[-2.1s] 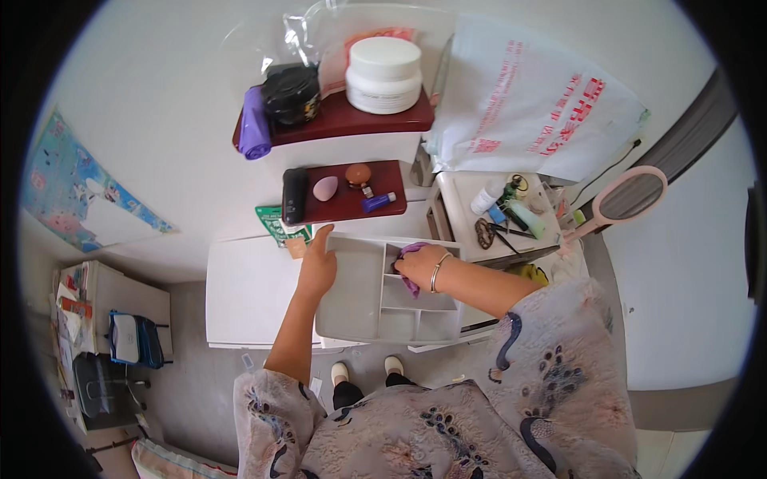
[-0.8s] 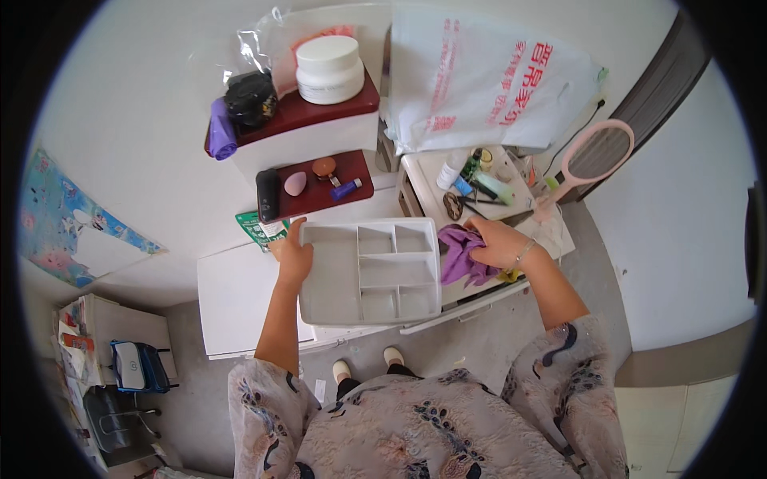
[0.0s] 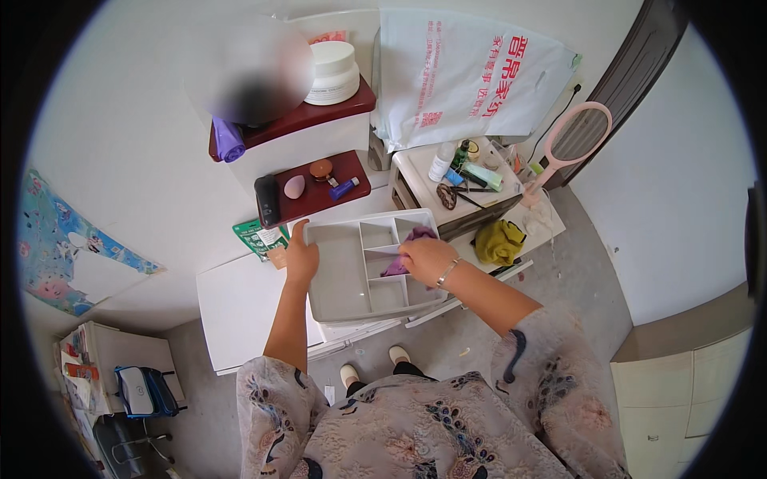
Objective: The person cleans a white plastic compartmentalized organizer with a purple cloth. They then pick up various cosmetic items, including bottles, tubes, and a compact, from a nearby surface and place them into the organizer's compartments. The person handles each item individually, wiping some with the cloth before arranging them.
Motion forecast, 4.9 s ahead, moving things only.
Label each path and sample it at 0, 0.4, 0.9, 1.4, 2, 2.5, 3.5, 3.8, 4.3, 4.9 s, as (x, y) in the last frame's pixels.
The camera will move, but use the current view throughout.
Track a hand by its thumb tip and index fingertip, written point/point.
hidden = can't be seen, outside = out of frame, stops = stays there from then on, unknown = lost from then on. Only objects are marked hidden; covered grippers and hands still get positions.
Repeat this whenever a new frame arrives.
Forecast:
white plastic organizer tray: (373, 266) (375, 268) (378, 267) (373, 266) (378, 260) (378, 260) (373, 247) (374, 245) (374, 245) (382, 237)
purple cloth: (409, 254) (407, 264) (449, 293) (391, 251) (410, 274) (372, 257) (410, 232) (404, 229) (390, 231) (409, 225)
left hand: (307, 248)/(305, 221) (309, 250)/(304, 224) (306, 236)/(301, 216) (309, 230)/(305, 211) (304, 233)/(303, 211) (368, 225)/(371, 225) (446, 268)/(441, 246) (444, 269)/(445, 242) (424, 267)/(415, 252) (457, 273)/(452, 233)
right hand: (401, 263)/(404, 256) (418, 278)/(408, 256) (448, 278)/(455, 271) (402, 260)/(405, 258) (426, 278)/(424, 266) (432, 286)/(436, 271) (459, 245)/(462, 236) stops

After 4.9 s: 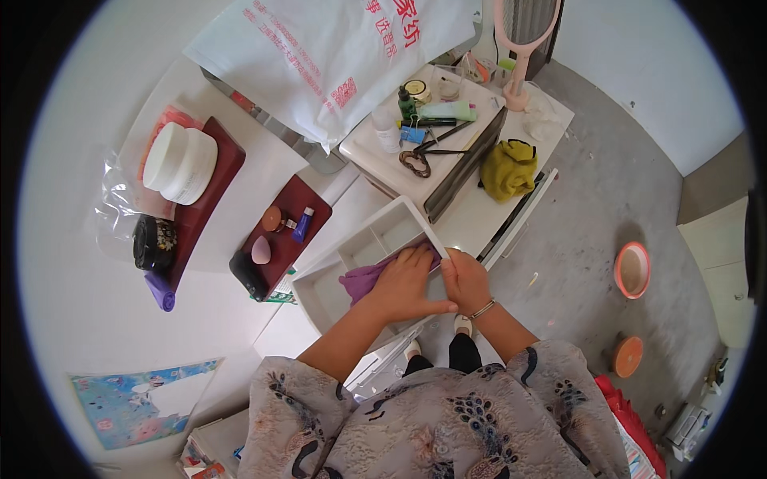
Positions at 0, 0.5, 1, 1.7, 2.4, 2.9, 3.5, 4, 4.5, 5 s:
white plastic organizer tray: (370, 272) (368, 274) (362, 274) (366, 264) (371, 287) (343, 311) (345, 283) (348, 285) (361, 284) (366, 289)
purple cloth: (372, 278) (362, 282) (351, 271) (364, 263) (341, 309) (401, 335) (398, 255) (366, 270) (372, 279) (396, 355)
left hand: (452, 309)/(432, 252) (440, 316)/(404, 273) (418, 284)/(420, 260) (438, 290)/(419, 249) (329, 308)/(329, 281) (400, 362)/(408, 330) (295, 300)/(274, 281) (291, 302)/(272, 282) (294, 300)/(274, 281) (289, 315)/(268, 296)
right hand: (444, 261)/(445, 253) (437, 263)/(440, 257) (426, 261)/(425, 255) (434, 253)/(432, 246) (459, 274)/(462, 261) (447, 326)/(435, 319) (376, 289)/(374, 280) (350, 292)/(357, 295) (392, 304)/(387, 293) (396, 349)/(397, 335)

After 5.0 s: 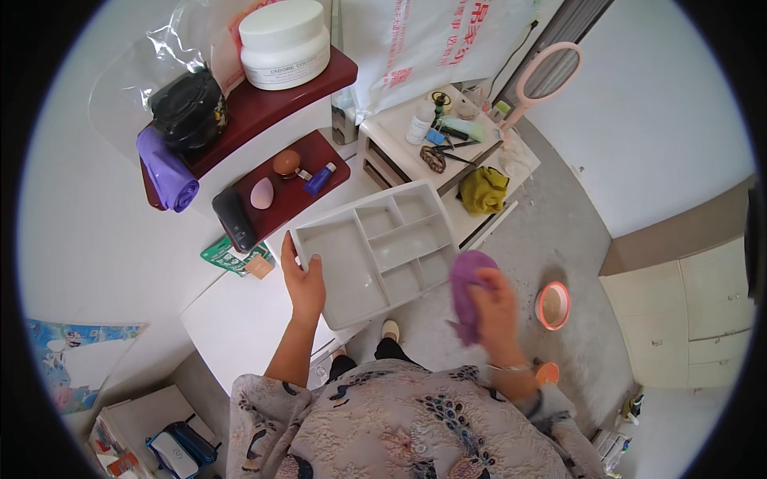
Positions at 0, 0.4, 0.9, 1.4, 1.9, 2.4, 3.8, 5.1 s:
white plastic organizer tray: (375, 253) (379, 251) (379, 251) (379, 251) (386, 260) (384, 262) (390, 268) (392, 265)
purple cloth: (471, 293) (417, 283) (463, 271) (469, 274) (420, 284) (429, 278) (462, 281) (438, 273)
left hand: (316, 258)/(289, 232) (371, 306)/(370, 274) (467, 289)/(443, 264) (472, 280)/(464, 261) (447, 307)/(432, 297) (471, 303)/(441, 277) (474, 290)/(459, 270) (469, 284)/(446, 273)
right hand: (473, 287)/(473, 274) (419, 296)/(412, 278) (494, 275)/(498, 264) (512, 215)/(510, 201) (462, 238)/(461, 213) (474, 233)/(472, 208) (482, 232)/(478, 205) (489, 226)/(484, 198)

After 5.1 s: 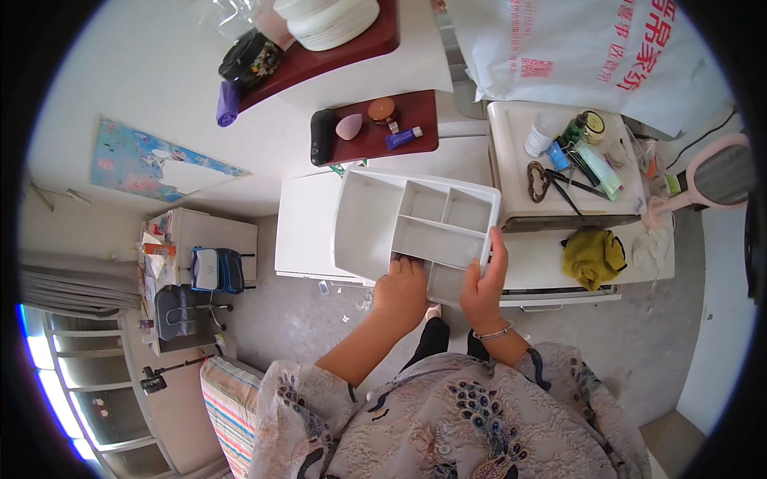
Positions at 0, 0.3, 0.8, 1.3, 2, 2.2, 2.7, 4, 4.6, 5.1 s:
purple cloth: (406, 265) (421, 276) (423, 293) (387, 287) (370, 282) (370, 281) (386, 299) (439, 277) (464, 287) (470, 298)
left hand: (428, 299)/(412, 271) (435, 309)/(414, 271) (429, 315)/(416, 284) (375, 300)/(372, 286) (390, 294)/(390, 274) (392, 292)/(391, 278) (380, 307)/(392, 281) (452, 310)/(456, 283) (466, 309)/(455, 273) (473, 324)/(464, 300)
right hand: (479, 262)/(496, 231) (483, 262)/(500, 228) (485, 268)/(486, 239) (484, 255)/(483, 229) (460, 259)/(459, 236) (457, 258)/(456, 236) (452, 259)/(452, 236) (468, 263)/(485, 228) (480, 257)/(496, 224) (487, 250)/(505, 219)

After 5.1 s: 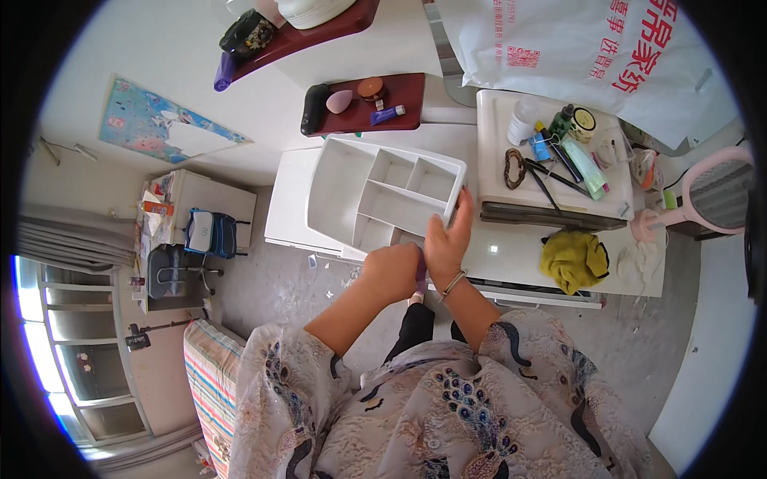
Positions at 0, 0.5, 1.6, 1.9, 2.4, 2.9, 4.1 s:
white plastic organizer tray: (385, 201) (382, 202) (376, 200) (376, 200) (373, 193) stops
purple cloth: (417, 265) (411, 280) (394, 302) (371, 253) (363, 225) (364, 264) (354, 221)
left hand: (416, 291)/(411, 266) (410, 282)/(418, 261) (371, 306)/(389, 271) (317, 224)/(316, 204) (332, 214)/(331, 188) (325, 206)/(324, 183) (317, 212)/(313, 190)
right hand: (437, 217)/(460, 190) (429, 222)/(449, 192) (405, 305)/(412, 280) (366, 267)/(376, 246) (355, 236)/(362, 223) (356, 244)/(360, 248) (349, 207)/(353, 196)

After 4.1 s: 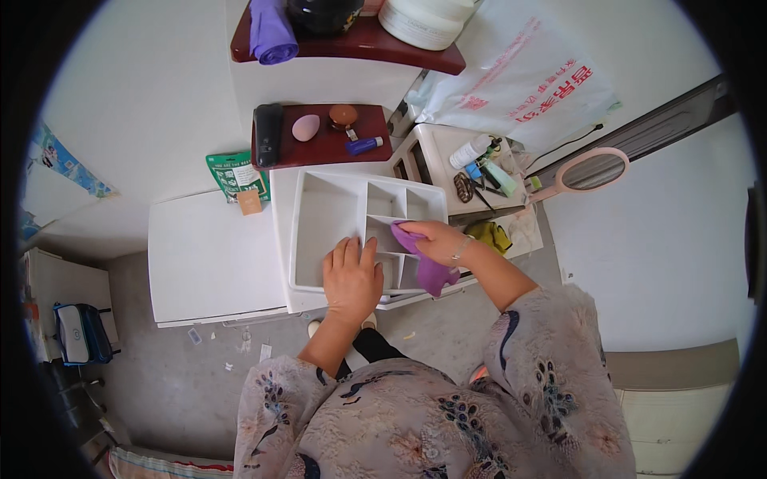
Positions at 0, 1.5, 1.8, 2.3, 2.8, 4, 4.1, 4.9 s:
white plastic organizer tray: (369, 234) (388, 230) (387, 229) (382, 232) (381, 234) (385, 232) stops
purple cloth: (427, 260) (478, 266) (474, 254) (473, 247) (453, 265) (477, 235) (484, 233) (468, 268)
left hand: (373, 265)/(370, 238) (488, 239)/(483, 222) (484, 231)/(467, 222) (476, 227)/(468, 215) (467, 232)/(456, 230) (479, 241)/(471, 212) (484, 252)/(479, 212) (480, 236)/(475, 229)
right hand: (418, 247)/(404, 235) (488, 220)/(481, 205) (487, 219)/(481, 204) (481, 221)/(476, 206) (478, 221)/(472, 206) (481, 219)/(477, 203) (485, 218)/(481, 202) (487, 226)/(483, 210)

